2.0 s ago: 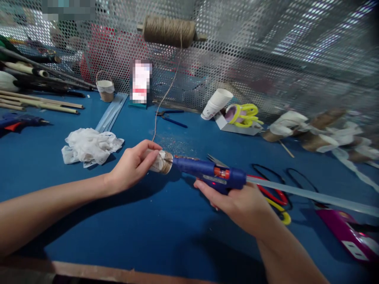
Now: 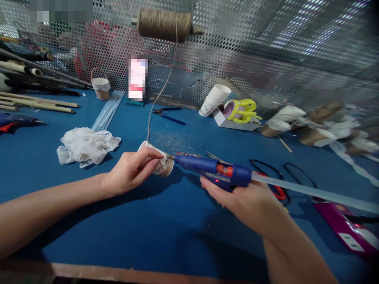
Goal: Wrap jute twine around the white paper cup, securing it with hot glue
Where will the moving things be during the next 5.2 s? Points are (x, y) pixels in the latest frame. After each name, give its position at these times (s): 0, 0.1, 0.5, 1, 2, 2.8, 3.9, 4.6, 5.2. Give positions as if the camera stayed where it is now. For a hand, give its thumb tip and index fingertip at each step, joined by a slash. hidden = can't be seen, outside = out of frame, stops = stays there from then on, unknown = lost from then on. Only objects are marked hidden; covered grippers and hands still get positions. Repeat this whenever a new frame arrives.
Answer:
white paper cup partly wrapped in twine: (159, 161) (159, 161) (158, 160) (159, 161) (159, 161) (159, 163) (158, 159) (166, 178) (163, 174)
blue hot glue gun: (218, 170) (218, 170) (221, 171) (220, 171) (213, 179) hidden (215, 133) (213, 139) (213, 139)
strand of jute twine: (151, 113) (151, 113) (151, 113) (151, 113) (151, 113) (151, 113) (151, 113) (151, 120) (180, 119)
left hand: (155, 161)/(162, 159) (155, 162)/(162, 161) (155, 162)/(162, 161) (155, 160)/(161, 159) (154, 154)/(156, 153) (158, 166)/(164, 166) (154, 159)/(159, 157) (165, 190)/(173, 192) (161, 165)/(165, 159)
right hand: (214, 181)/(195, 182) (213, 181)/(195, 182) (207, 185)/(202, 186) (216, 183)/(196, 183) (212, 180)/(200, 192) unknown

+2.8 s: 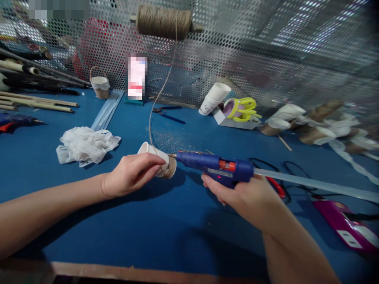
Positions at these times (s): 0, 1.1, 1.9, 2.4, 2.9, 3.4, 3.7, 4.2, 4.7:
white paper cup partly wrapped in twine: (159, 162) (157, 158) (166, 177) (163, 173) (164, 177) (166, 176) (166, 175) (165, 173) (163, 172)
blue hot glue gun: hidden (215, 132) (211, 140) stops
strand of jute twine: (152, 113) (152, 113) (151, 118) (179, 118) (173, 119) (165, 121) (162, 122) (155, 123) (154, 123)
left hand: (157, 165)/(164, 165) (154, 158)/(159, 156) (165, 189)/(173, 191) (161, 163)/(164, 158) (161, 170)/(166, 163) (159, 173)/(166, 167) (157, 175)/(164, 169) (156, 173)/(164, 168) (154, 167)/(159, 162)

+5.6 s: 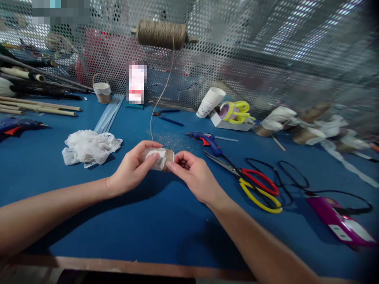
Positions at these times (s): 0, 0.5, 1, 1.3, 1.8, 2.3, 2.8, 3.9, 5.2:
white paper cup partly wrapped in twine: (159, 159) (156, 163) (157, 167) (159, 169) (159, 168) (158, 167) (159, 169) stops
blue hot glue gun: (207, 140) (207, 140) (207, 140) (207, 140) (207, 138) (208, 140) (213, 161) (206, 172) (209, 167)
left hand: (159, 152)/(160, 147) (160, 158)/(164, 153) (156, 166)/(168, 158) (157, 170)/(166, 161) (156, 161)/(163, 160) (155, 160)/(159, 158) (154, 163)/(160, 159) (154, 164)/(160, 159) (156, 170)/(163, 165)
right hand: (167, 161)/(175, 166) (162, 175)/(167, 177) (172, 156)/(166, 160) (172, 151)/(154, 156) (212, 144)/(211, 142) (203, 150)/(204, 150) (199, 172)/(210, 182) (200, 183)/(197, 187) (197, 176)/(222, 194)

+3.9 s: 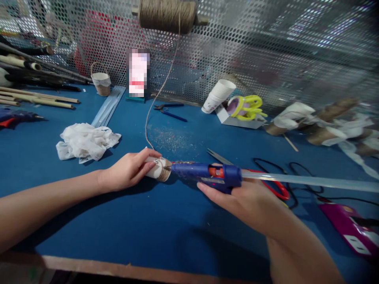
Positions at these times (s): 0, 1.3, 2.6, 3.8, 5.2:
blue hot glue gun: (210, 174) (213, 168) (215, 172) (214, 169) (207, 163)
left hand: (153, 162)/(159, 157) (155, 169)/(163, 163) stops
right hand: (203, 186)/(199, 190) (200, 178)/(227, 199) (201, 179)/(204, 186) (199, 179)/(216, 191) (196, 174)/(209, 184)

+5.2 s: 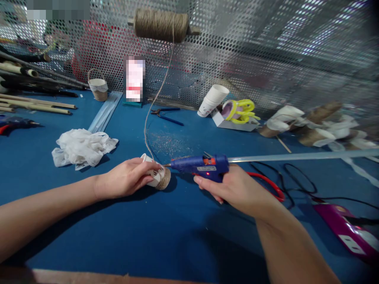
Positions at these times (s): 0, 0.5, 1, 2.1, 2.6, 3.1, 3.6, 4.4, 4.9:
white paper cup partly wrapped in twine: (156, 174) (155, 173) (154, 169) (159, 178) (161, 179) (159, 176) (157, 170) (154, 167) (157, 172)
blue hot glue gun: (203, 167) (203, 143) (196, 131) (198, 137) stops
strand of jute twine: (146, 118) (146, 118) (146, 118) (161, 120) (157, 118) (151, 119) (151, 121) (150, 118) (151, 121)
left hand: (153, 176)/(159, 169) (151, 175)/(159, 170) (150, 174)/(159, 167) (153, 172)/(161, 162) (152, 177)/(163, 167) (151, 182)/(162, 176) (149, 178)/(160, 169) (154, 166)/(159, 153) (154, 178)/(165, 160)
right hand: (192, 178)/(206, 187) (196, 145)/(200, 151) (197, 132)/(200, 140) (172, 145)/(171, 151) (168, 150)/(168, 156) (161, 157)/(165, 163) (173, 144)/(163, 157) (168, 159)/(164, 159) (165, 163)/(162, 157)

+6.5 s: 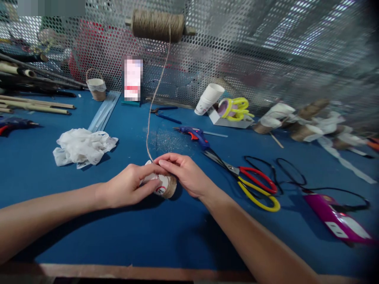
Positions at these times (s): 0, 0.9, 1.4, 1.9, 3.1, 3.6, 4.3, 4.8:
white paper cup partly wrapped in twine: (162, 183) (157, 164) stops
blue hot glue gun: (196, 135) (213, 136) (209, 168) (204, 173) (206, 165) (208, 167) (209, 172) (209, 171)
left hand: (158, 182)/(166, 176) (153, 169)/(160, 162) (153, 166)/(158, 160) (154, 166)/(159, 159) (153, 170)/(160, 164) stops
right hand: (157, 163)/(154, 164) (199, 146)/(201, 150) (194, 178)/(200, 188) (208, 177)/(194, 183) (193, 172)/(201, 186) (195, 176)/(203, 187) (204, 181)/(197, 189) (206, 178)/(197, 187)

